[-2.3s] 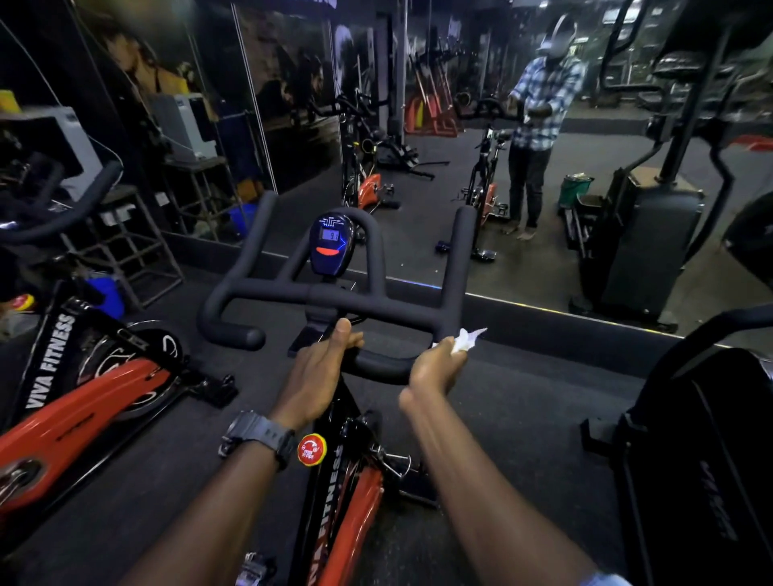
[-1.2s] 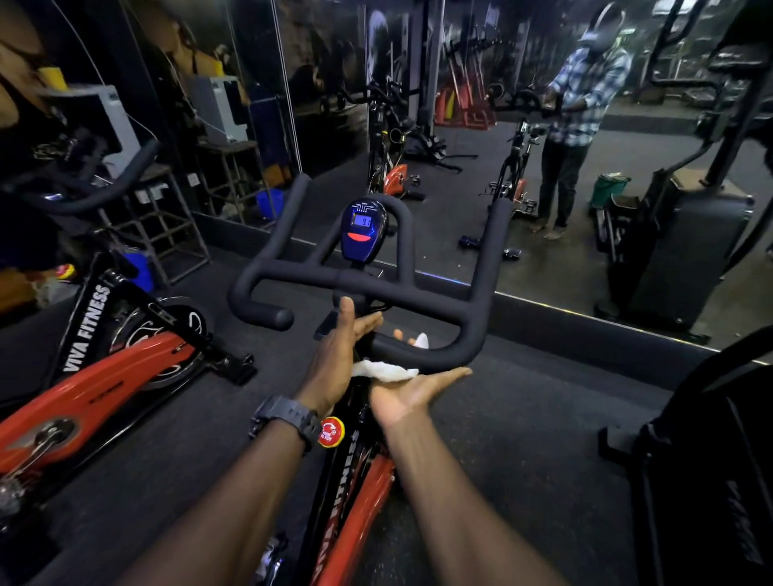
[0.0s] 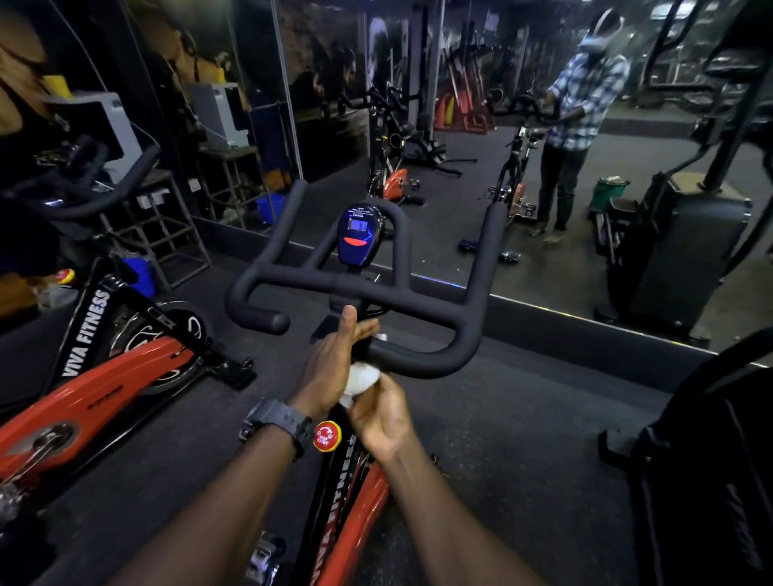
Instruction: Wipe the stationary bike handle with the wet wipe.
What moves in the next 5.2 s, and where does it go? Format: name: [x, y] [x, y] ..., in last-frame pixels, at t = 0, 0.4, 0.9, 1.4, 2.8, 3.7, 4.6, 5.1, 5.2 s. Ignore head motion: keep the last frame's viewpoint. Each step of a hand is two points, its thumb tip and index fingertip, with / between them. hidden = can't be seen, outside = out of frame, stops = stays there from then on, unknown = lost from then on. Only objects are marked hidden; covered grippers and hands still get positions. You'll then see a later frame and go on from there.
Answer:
white wet wipe: [360, 381] [436, 388] [461, 370] [460, 312] [466, 311] [424, 331] [434, 320] [457, 318] [492, 321]
left hand: [347, 302]/[389, 323] [370, 314]/[387, 326] [381, 318]/[390, 328] [451, 367]/[420, 355] [447, 324]/[435, 311] [401, 310]/[408, 287] [413, 315]/[415, 306] [418, 314]/[424, 292] [418, 316]/[423, 293]
right hand: [368, 371]/[353, 364] [453, 372]/[442, 358] [467, 339]/[463, 332] [480, 328]/[464, 313] [490, 316]/[473, 314] [421, 313]/[409, 294] [445, 323]/[435, 318] [479, 330]/[465, 323] [493, 333]/[488, 320]

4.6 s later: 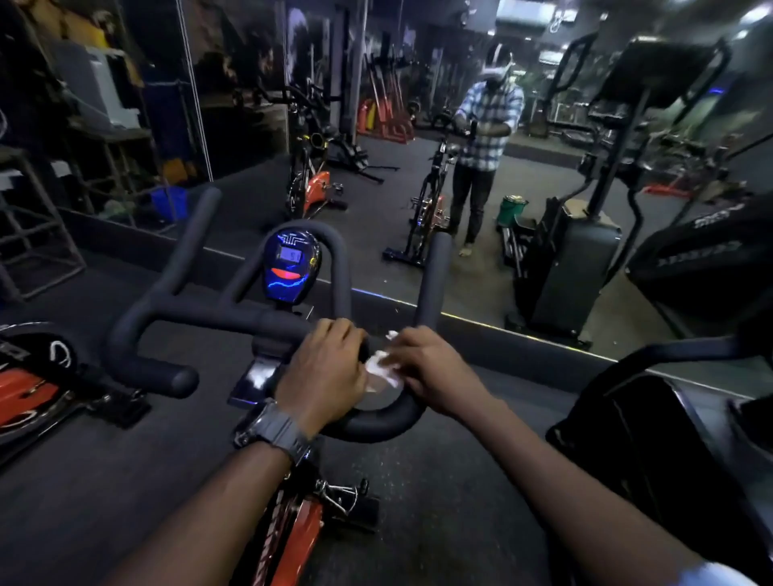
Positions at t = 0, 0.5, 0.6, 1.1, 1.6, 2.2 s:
white wet wipe: [382, 367] [407, 363] [441, 364] [441, 350] [434, 296] [435, 265]
left hand: [358, 363]/[359, 351] [364, 362]/[369, 334] [363, 364]/[368, 335] [378, 365]/[372, 343] [401, 328]/[398, 308] [431, 304]/[424, 294]
right hand: [394, 371]/[382, 364] [430, 377]/[416, 370] [443, 376]/[438, 363] [444, 352]/[442, 344] [430, 302]/[431, 305] [438, 266]/[440, 268]

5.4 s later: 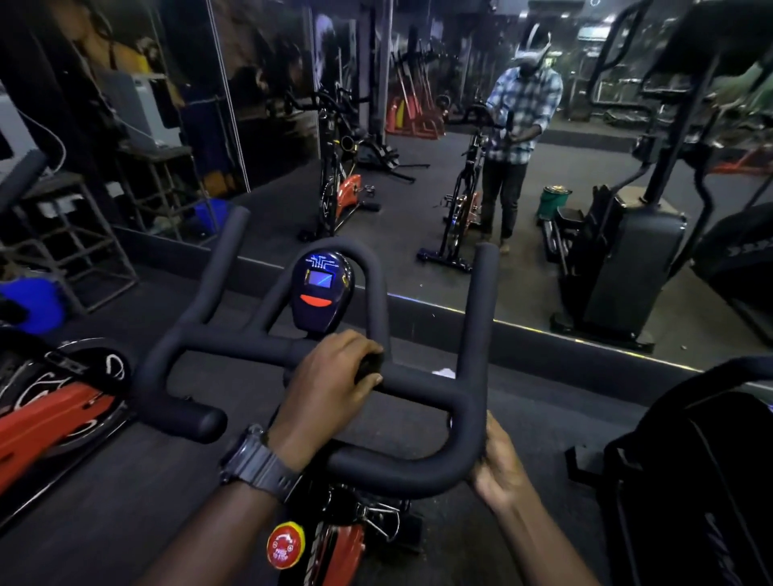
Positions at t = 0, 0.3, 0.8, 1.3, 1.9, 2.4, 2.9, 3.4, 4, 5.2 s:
white wet wipe: [446, 375] [482, 351] [362, 341] [370, 356] [373, 258] [347, 253] [297, 250] [271, 287] [270, 262] [300, 253]
left hand: [379, 380]/[379, 353] [377, 378]/[368, 348] [367, 377]/[351, 320] [370, 373]/[357, 326] [377, 346]/[373, 312] [377, 346]/[370, 316] [333, 322]/[305, 299] [236, 270]/[252, 289] [193, 259]/[242, 270] [230, 225]/[292, 231]
right hand: [462, 408]/[450, 394] [471, 360]/[468, 351] [359, 343]/[352, 340] [371, 354]/[361, 351] [374, 255]/[368, 251] [348, 257]/[340, 252] [299, 251]/[290, 246] [272, 284]/[274, 279] [296, 265]/[294, 261] [304, 224]/[306, 219]

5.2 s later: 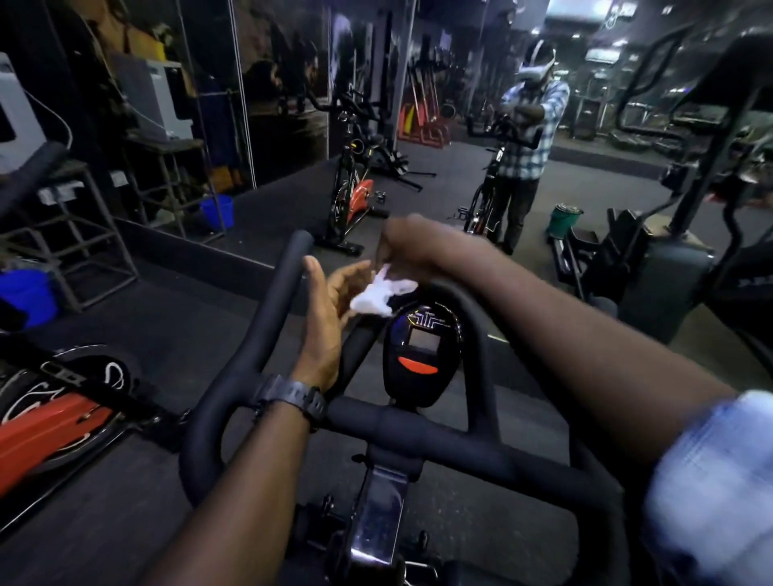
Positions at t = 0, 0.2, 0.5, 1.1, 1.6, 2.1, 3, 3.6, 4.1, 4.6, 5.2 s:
white wet wipe: [379, 294] [418, 269] [359, 313] [412, 282] [498, 352] [508, 402] [400, 428] [352, 406] [337, 402] [370, 446] [375, 482]
left hand: [310, 262]/[370, 267] [301, 264]/[362, 265] [298, 261]/[348, 256] [365, 232]/[412, 251] [394, 256]/[425, 256] [394, 259]/[428, 262] [371, 273]/[426, 299] [314, 326]/[375, 323] [300, 326]/[359, 322] [306, 327]/[367, 327] [330, 333]/[377, 326]
right hand: [389, 262]/[387, 253] [437, 265]/[436, 274] [359, 314]/[353, 322] [402, 286]/[399, 292] [485, 374]/[461, 356] [492, 392]/[503, 426] [395, 452]/[391, 448] [360, 438]/[336, 414] [346, 429]/[348, 428] [381, 460]/[374, 452] [373, 488]/[370, 485]

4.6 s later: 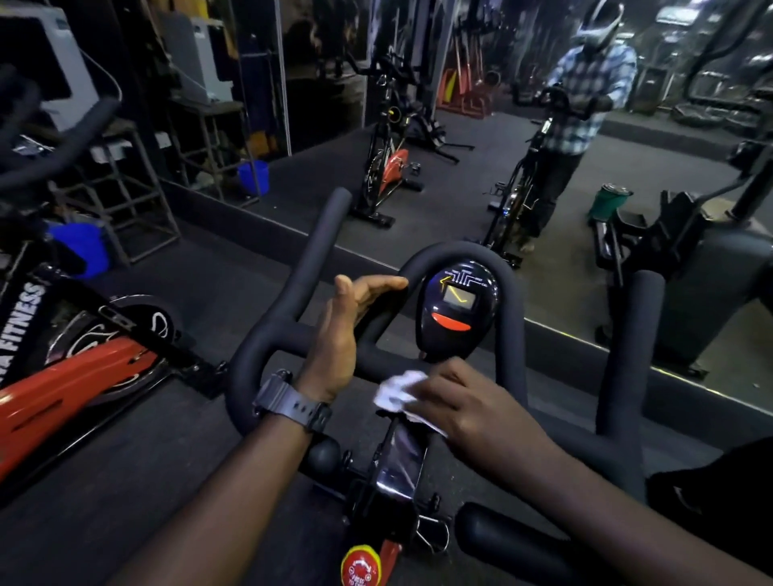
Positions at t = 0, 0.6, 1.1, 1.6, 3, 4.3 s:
white wet wipe: [400, 393] [402, 426] [448, 244] [491, 287] [461, 254] [354, 327]
left hand: [347, 271]/[402, 282] [370, 278]/[412, 281] [383, 251]/[426, 242] [377, 258]/[422, 248] [398, 273]/[437, 258] [290, 286]/[351, 290]
right hand: [409, 405]/[402, 399] [401, 430]/[397, 429] [452, 257]/[452, 251] [501, 312]/[485, 298] [470, 261]/[457, 266] [363, 361]/[335, 331]

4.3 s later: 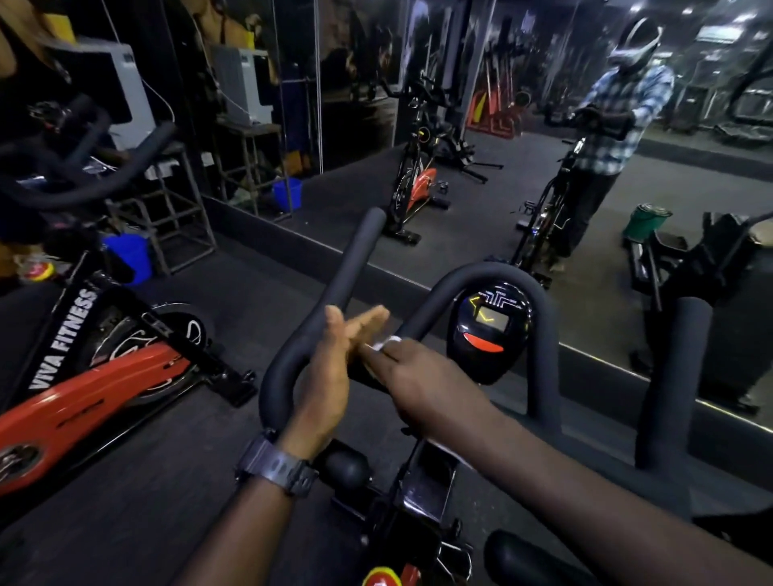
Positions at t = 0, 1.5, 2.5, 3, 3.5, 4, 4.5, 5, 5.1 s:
white wet wipe: [386, 344] [305, 331] [292, 344] [274, 354] [268, 367] [247, 397] [255, 419] [267, 466] [299, 504]
left hand: [329, 303]/[385, 308] [292, 336]/[315, 327] [210, 326]/[272, 332] [229, 324]/[278, 333] [264, 377]/[271, 360] [223, 383]/[258, 379] [187, 376]/[273, 376] [171, 388]/[270, 381] [174, 389]/[267, 378]
right hand: [394, 379]/[367, 348] [306, 341]/[308, 343] [294, 337]/[313, 332] [305, 370]/[289, 372] [286, 368]/[277, 365] [248, 385]/[266, 388] [274, 427]/[277, 432] [296, 477]/[268, 459] [328, 499]/[292, 460]

